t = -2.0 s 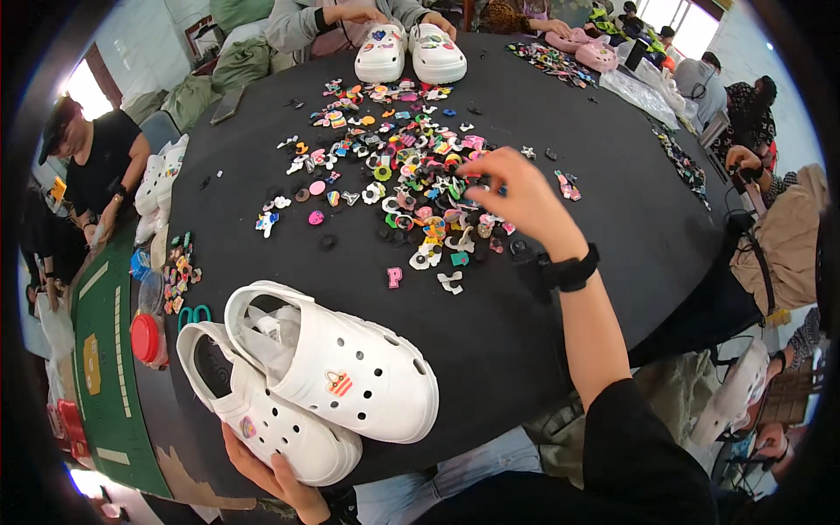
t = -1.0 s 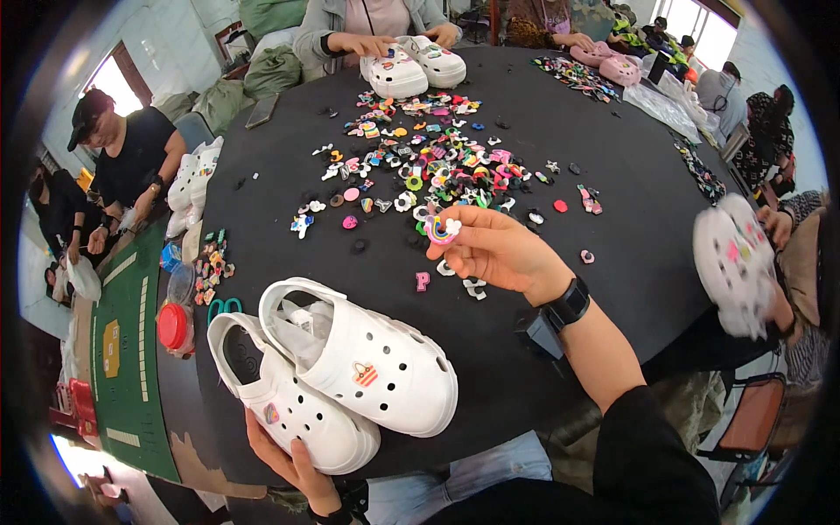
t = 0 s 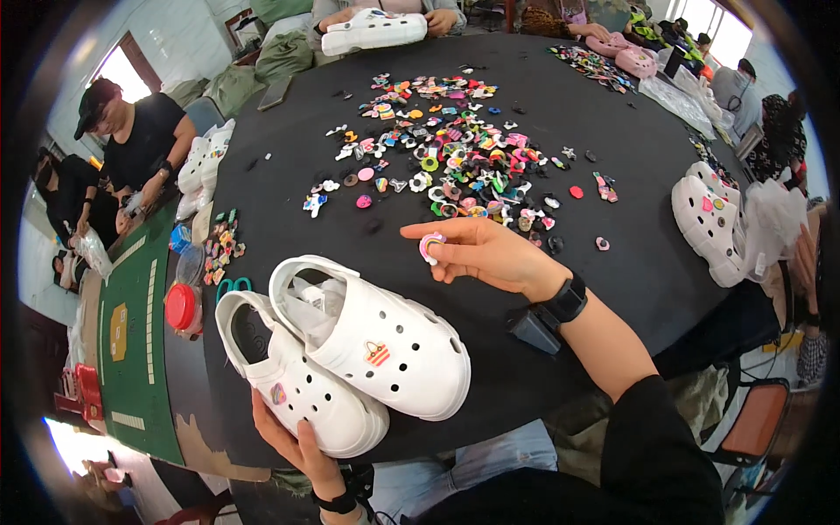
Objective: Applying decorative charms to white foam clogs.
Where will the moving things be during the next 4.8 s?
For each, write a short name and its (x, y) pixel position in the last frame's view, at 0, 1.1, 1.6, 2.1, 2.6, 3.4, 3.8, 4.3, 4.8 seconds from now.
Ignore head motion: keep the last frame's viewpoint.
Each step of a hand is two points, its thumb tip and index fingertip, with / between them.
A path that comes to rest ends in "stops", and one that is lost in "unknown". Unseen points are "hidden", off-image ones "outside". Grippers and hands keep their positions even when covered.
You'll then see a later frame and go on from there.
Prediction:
white clog with dark insole: (302, 378) (298, 383) (262, 342) (297, 378) (307, 373) (310, 368) (307, 369) (307, 367) (311, 374)
white clog stuffed with paper: (373, 339) (373, 339) (373, 339) (373, 339) (373, 339) (385, 344) (393, 339) (392, 336) (402, 344)
pink rainbow charm: (430, 247) (377, 312) (368, 307) (376, 318) (412, 315) (419, 325) (421, 322) (422, 314) (437, 324)
left hand: (298, 422)/(253, 392) (299, 421)/(265, 385) (296, 420)/(259, 383) (295, 423)/(255, 382) (307, 422)/(262, 387) (318, 419)/(268, 384) (326, 413)/(275, 380) stops
right hand: (432, 249)/(406, 235) (381, 328)/(381, 312) (370, 327)/(374, 317) (384, 336)/(378, 315) (413, 330)/(415, 318) (414, 340)/(391, 249) (414, 338)/(387, 252) (416, 333)/(387, 259) (429, 344)/(397, 253)

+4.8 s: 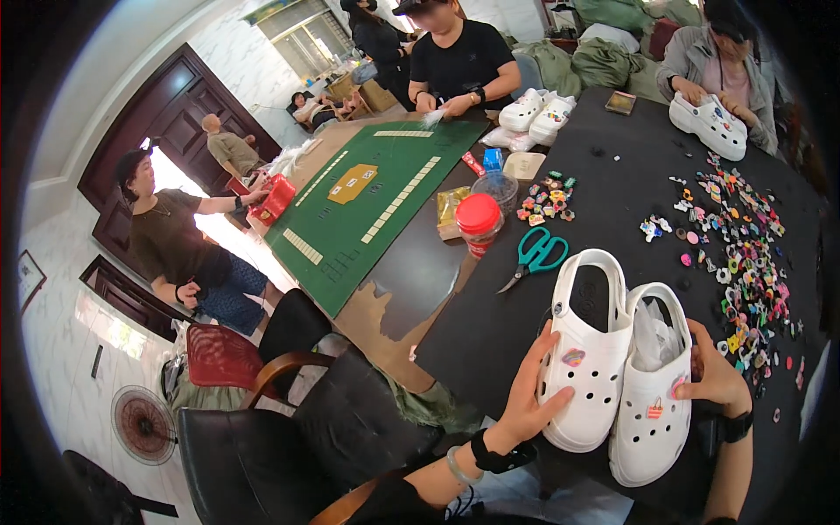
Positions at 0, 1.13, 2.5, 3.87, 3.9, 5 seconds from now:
white clog with dark insole: (584, 354) (589, 357) (667, 401) stops
left hand: (568, 389)/(554, 334) (565, 382)/(554, 328) (658, 386)/(649, 377) (665, 379)/(653, 378) (665, 378)/(652, 377) (630, 367)/(657, 322)
right hand: (674, 396)/(684, 314) (673, 386)/(674, 317) (657, 394)/(668, 321) (664, 395)/(673, 316) (663, 394)/(674, 315) (723, 374)/(726, 356)

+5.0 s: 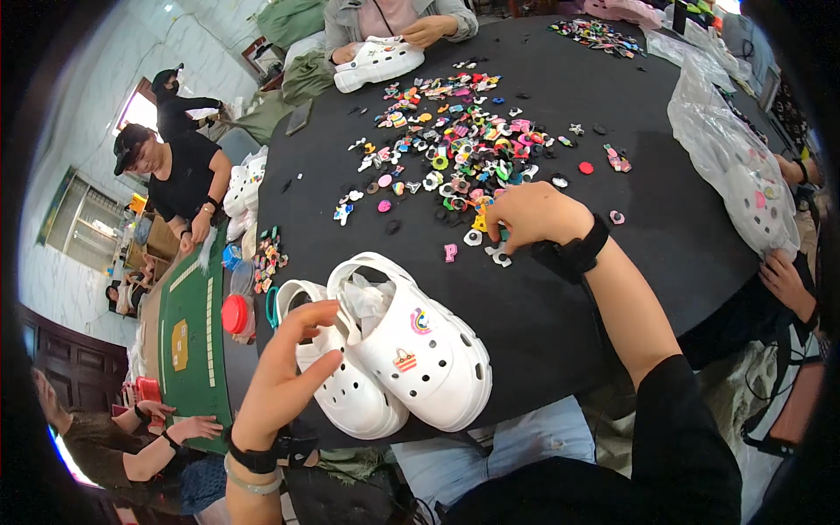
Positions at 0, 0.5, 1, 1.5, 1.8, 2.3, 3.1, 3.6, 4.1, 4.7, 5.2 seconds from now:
white clog with dark insole: (344, 378) (344, 378) (344, 378) (323, 398) (329, 403) (336, 411) (353, 415) (352, 402) (350, 395) (352, 398) (338, 416)
green and white charm: (495, 248) (467, 237) (398, 359) (422, 291) (396, 368) (366, 391) (373, 379) (377, 373) hidden hidden hidden
black and white charm: (501, 260) (501, 260) (501, 260) (501, 260) (501, 260) (501, 260) hidden hidden hidden (515, 250) (475, 312)
left hand: (339, 359)/(334, 308) (312, 398)/(300, 358) (308, 377)/(302, 352) (352, 363)/(352, 354) (355, 366)/(354, 376) (353, 396)/(367, 379) (382, 385)/(397, 360) (385, 377)/(391, 365) (362, 386)/(368, 382) (351, 400)/(337, 371) (337, 275)/(334, 268)
right hand: (509, 250)/(498, 235) (477, 230)/(479, 227) (412, 352)/(400, 346) (423, 275)/(418, 272) (404, 359)/(397, 351) (364, 385)/(361, 381) (384, 377)/(380, 363) (427, 350)/(417, 339) (471, 284)/(465, 281) (522, 263)/(511, 246) (471, 320)/(456, 315)

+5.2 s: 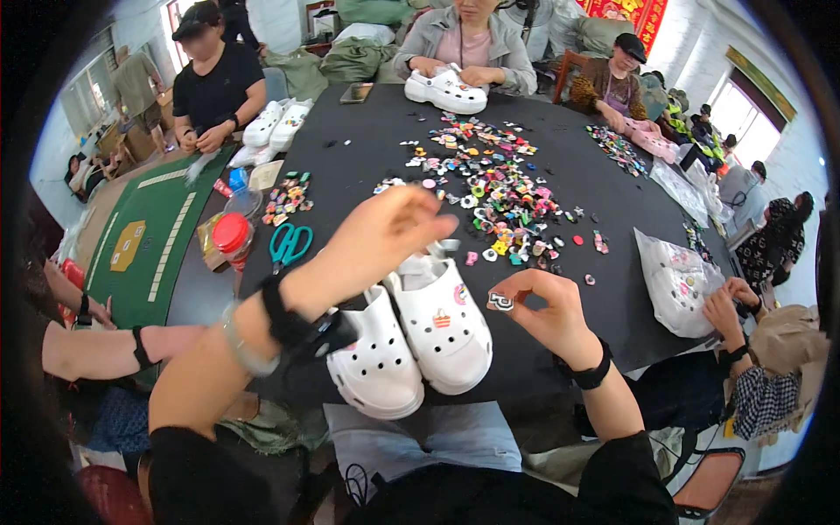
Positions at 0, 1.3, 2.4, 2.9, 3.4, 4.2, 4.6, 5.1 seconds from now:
white clog with dark insole: (373, 352) (361, 336) (309, 348) (126, 326) (168, 335) hidden hidden hidden
white clog stuffed with paper: (440, 322) (440, 322) (382, 294) (103, 278) (149, 300) hidden hidden hidden
pink rainbow charm: (461, 294) (461, 294) (371, 245) hidden hidden hidden hidden hidden
black and white charm: (500, 302) (487, 330) stops
green woven sack: (635, 477) (635, 477) (635, 477) (635, 477) (635, 477) (635, 477) (635, 477) (594, 482)
left hand: (443, 228)/(431, 223) (376, 343)/(397, 326) (315, 283)/(322, 273) (91, 306)/(92, 302) (150, 312)/(145, 305) (355, 358)/(325, 324) (392, 354)/(379, 335) (386, 353)/(374, 336)
right hand: (506, 303)/(503, 293) (406, 373)/(395, 343) (538, 381)/(542, 350) (527, 356)/(524, 335) (541, 365)/(543, 348) (524, 373)/(521, 361) (584, 407)/(580, 397) (586, 486)/(593, 491)

